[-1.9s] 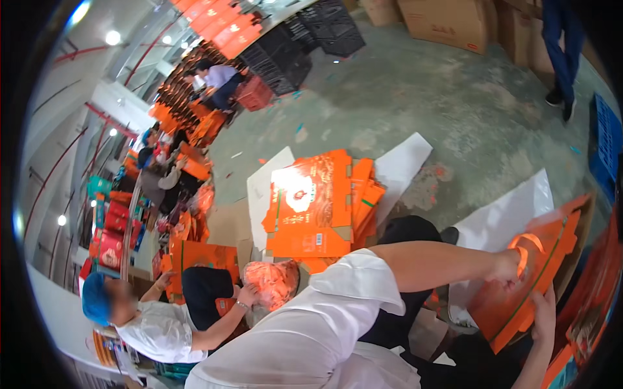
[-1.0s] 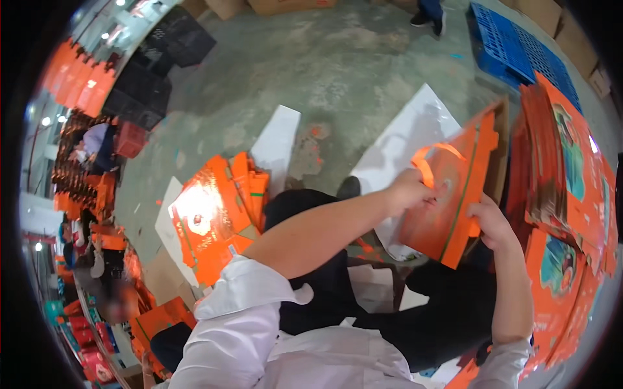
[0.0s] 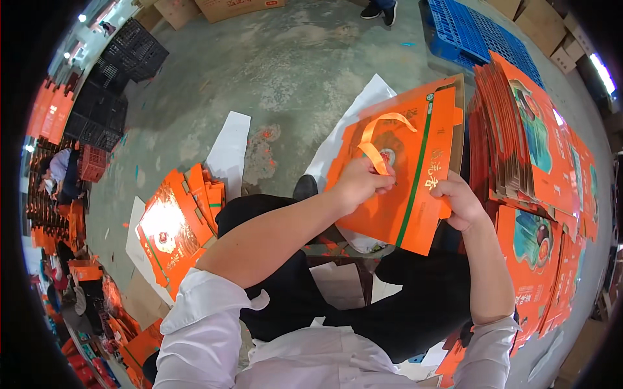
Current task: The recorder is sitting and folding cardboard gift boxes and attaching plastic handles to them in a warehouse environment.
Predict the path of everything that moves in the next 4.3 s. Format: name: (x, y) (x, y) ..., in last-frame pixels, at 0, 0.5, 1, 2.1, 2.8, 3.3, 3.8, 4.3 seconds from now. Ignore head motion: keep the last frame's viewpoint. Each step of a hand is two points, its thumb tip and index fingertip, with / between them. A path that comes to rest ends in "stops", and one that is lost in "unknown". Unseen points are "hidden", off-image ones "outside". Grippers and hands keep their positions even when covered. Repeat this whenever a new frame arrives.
orange cardboard gift box with ribbon handles: (401, 165) (390, 162) (396, 168) (390, 176) (404, 161) (395, 157) (409, 178) (407, 180)
left hand: (392, 180)/(392, 174) (394, 182)/(392, 178) (398, 180)/(391, 178) (396, 188)/(395, 182) (390, 203)/(399, 180) (370, 201)/(377, 182) (374, 220)/(383, 188) (372, 222)/(381, 187)
right hand: (435, 191)/(420, 171) (433, 189)/(417, 168) (445, 185)/(433, 168) (432, 179)/(422, 169) (393, 180)/(384, 178) (378, 210)/(374, 202) (371, 230)/(373, 226) (377, 218)/(377, 220)

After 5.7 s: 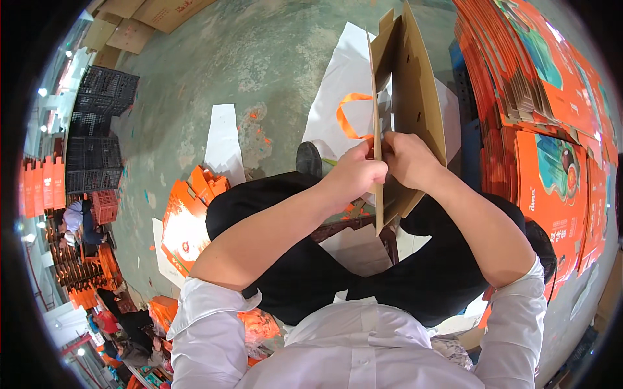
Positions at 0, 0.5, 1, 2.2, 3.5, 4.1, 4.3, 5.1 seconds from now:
orange cardboard gift box with ribbon handles: (401, 117) (410, 118) (417, 121) (388, 120) (401, 120) (406, 112) (404, 121) (378, 133)
left hand: (381, 172)/(392, 155) (393, 175)/(383, 185) (382, 154)/(358, 185) (356, 174)/(352, 174) (324, 119)/(328, 112) (320, 76)/(324, 52) (317, 59)/(319, 39) (387, 73)/(400, 54)
right hand: (390, 159)/(389, 151) (393, 164)/(392, 157) (397, 161)/(394, 155) (392, 166)/(383, 161) (445, 82)/(432, 68) (436, 55)/(432, 55) (440, 50)/(433, 43) (360, 106)/(372, 77)

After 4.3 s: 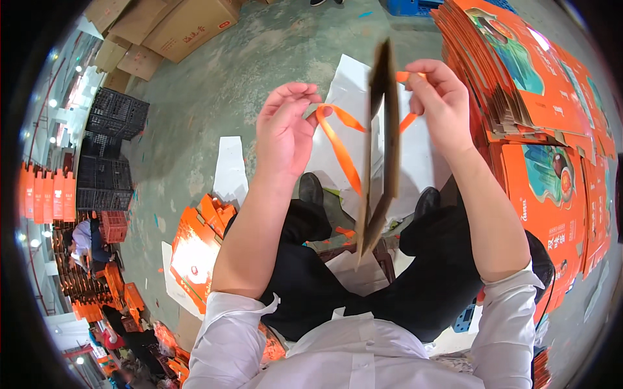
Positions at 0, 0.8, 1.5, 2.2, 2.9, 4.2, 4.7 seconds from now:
orange cardboard gift box with ribbon handles: (381, 151) (357, 164) (385, 167) (357, 82) (319, 90) (296, 75) (316, 71)
left hand: (303, 103)/(304, 85) (358, 113)/(368, 94) (357, 124)/(354, 111) (247, 102)/(208, 124) (252, 116)/(257, 100) (179, 125)/(228, 99) (221, 122)/(236, 112)
right hand: (410, 82)/(404, 76) (344, 140)/(353, 114) (405, 108)/(403, 82) (482, 63)/(479, 60) (471, 72)/(462, 65) (457, 92)/(446, 83) (468, 115)/(451, 93)

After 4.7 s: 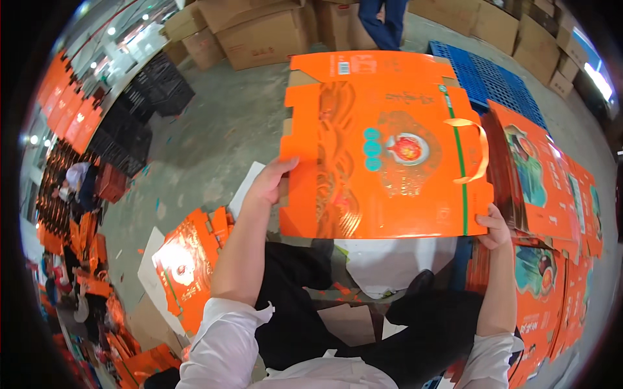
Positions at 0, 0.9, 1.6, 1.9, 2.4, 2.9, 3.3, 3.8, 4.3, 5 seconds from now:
orange cardboard gift box with ribbon handles: (385, 148) (390, 157) (478, 172) (508, 168) (367, 179) (394, 178) (418, 182) (404, 212) (401, 206) (402, 215)
left hand: (290, 154)/(303, 151) (279, 172)/(293, 160) (417, 288)/(452, 223) (428, 250)/(440, 224) (290, 134)/(331, 135) (310, 179)/(306, 170) (421, 203)/(421, 208) (403, 198)/(409, 204) (355, 173)/(364, 174) (384, 186)/(396, 179)
right hand: (482, 215)/(473, 195) (483, 188)/(469, 179) (449, 197)/(435, 201) (449, 196)/(434, 201) (461, 185)/(446, 189) (492, 180)/(482, 172) (429, 187)/(422, 176) (432, 194)/(437, 166) (463, 183)/(464, 174) (449, 187)/(449, 168)

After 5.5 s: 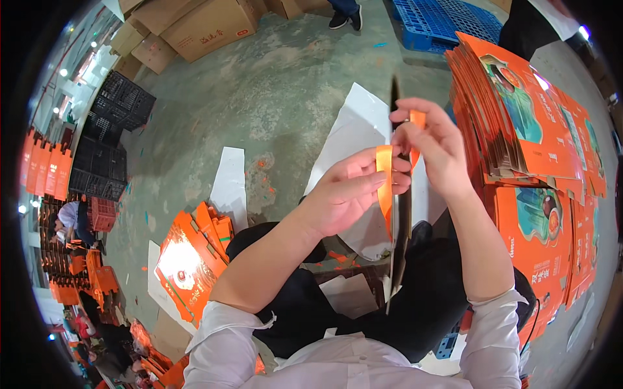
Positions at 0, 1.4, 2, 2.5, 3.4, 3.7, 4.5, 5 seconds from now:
orange cardboard gift box with ribbon handles: (399, 199) (369, 177) (389, 188) (385, 191) (378, 196) (377, 198) (363, 199) (362, 198)
left hand: (382, 173)/(401, 152) (360, 153)/(380, 134) (358, 167)/(372, 155) (391, 206)/(368, 177) (366, 213)/(352, 192) (369, 214)/(353, 198) (363, 215)/(349, 199) (356, 214)/(344, 201)
right hand: (410, 129)/(399, 107) (377, 190)/(388, 177) (415, 189)/(413, 161) (409, 206)/(396, 182) (418, 211)/(399, 199) (419, 212)/(400, 202) (400, 166)/(408, 162) (395, 144)/(389, 145)

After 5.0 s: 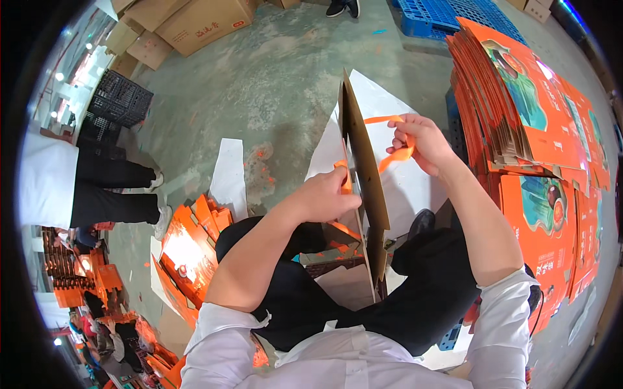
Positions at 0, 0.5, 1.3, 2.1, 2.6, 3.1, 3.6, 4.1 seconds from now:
orange cardboard gift box with ribbon handles: (362, 185) (383, 188) (364, 175) (345, 95) (362, 78) (346, 86) (362, 103) (353, 106)
left hand: (356, 201)/(345, 189) (356, 154)/(367, 151) (371, 119)/(377, 112) (348, 115)/(359, 91) (378, 157)/(392, 107) (421, 187)/(409, 113) (394, 193)/(394, 162) (312, 209)/(297, 178)
right hand: (396, 129)/(390, 130) (391, 127)/(381, 114) (401, 133)/(387, 106) (372, 180)/(382, 135) (381, 174)/(385, 170) (402, 161)/(400, 150) (427, 115)/(421, 112) (414, 103)/(405, 106)

